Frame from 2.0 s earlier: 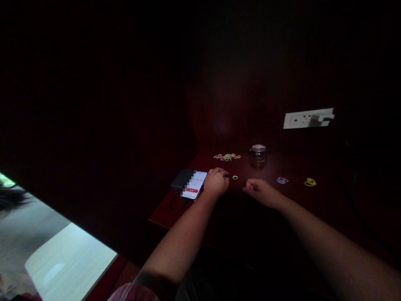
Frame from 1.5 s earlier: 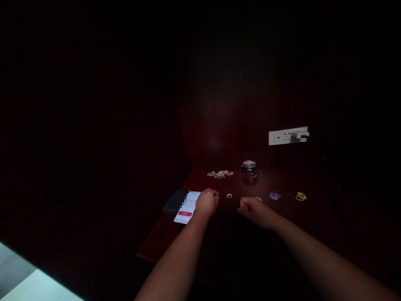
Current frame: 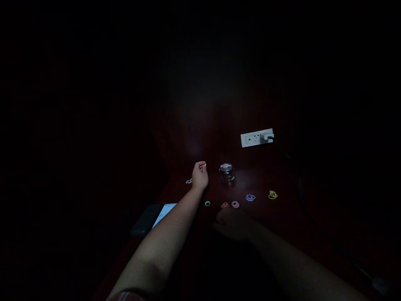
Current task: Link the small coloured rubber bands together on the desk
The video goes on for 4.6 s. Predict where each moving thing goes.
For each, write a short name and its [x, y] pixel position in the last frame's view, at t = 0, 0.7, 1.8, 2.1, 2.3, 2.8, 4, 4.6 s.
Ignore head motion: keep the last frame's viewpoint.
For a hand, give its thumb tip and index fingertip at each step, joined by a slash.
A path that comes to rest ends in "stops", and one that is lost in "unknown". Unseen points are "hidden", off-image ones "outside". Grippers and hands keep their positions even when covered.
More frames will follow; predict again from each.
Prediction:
yellow rubber band: [204, 165] [223, 211] [223, 205] [224, 205] [223, 206] [223, 206] [222, 204] [220, 203]
left hand: [204, 165]/[205, 163] [223, 211]/[222, 205] [223, 208]/[225, 203] [225, 207]/[225, 204] [225, 208]/[223, 207] [224, 209]/[222, 207] [222, 205]/[222, 204] [221, 205]/[222, 202]
right hand: [216, 225]/[224, 230] [218, 212]/[224, 217] [222, 208]/[229, 217] [223, 207]/[227, 209] [224, 208]/[227, 210] [223, 209]/[226, 209] [220, 208]/[223, 208] [222, 205]/[222, 206]

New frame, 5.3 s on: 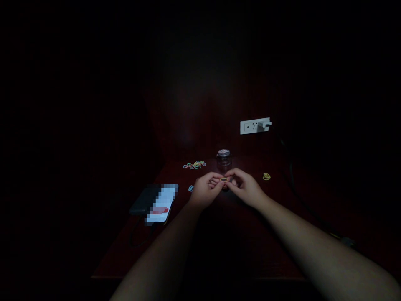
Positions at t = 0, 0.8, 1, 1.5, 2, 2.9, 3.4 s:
yellow rubber band: [224, 179] [226, 180] [226, 180] [226, 182] [226, 181] [226, 185] [230, 191]
left hand: [225, 183]/[224, 179] [225, 181]/[225, 182] [224, 181]/[226, 183] [226, 184]/[225, 182] [225, 184]/[223, 182] [225, 187]/[224, 186] [228, 195]/[229, 194]
right hand: [226, 183]/[225, 179] [227, 182]/[225, 181] [227, 184]/[225, 180] [227, 182]/[226, 182] [226, 184]/[226, 182] [227, 187]/[229, 187] [232, 193]/[237, 192]

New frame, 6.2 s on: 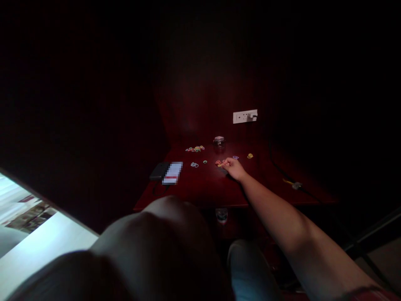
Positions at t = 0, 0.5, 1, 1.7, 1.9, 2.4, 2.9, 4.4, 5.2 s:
right hand: [219, 165]/[224, 166] [218, 165]/[224, 166] [219, 166]/[222, 167] [217, 169]/[219, 170] [218, 168]/[221, 169] [217, 170]/[217, 171] [217, 172]/[218, 172] [218, 168]/[220, 170] [217, 171]/[217, 172]

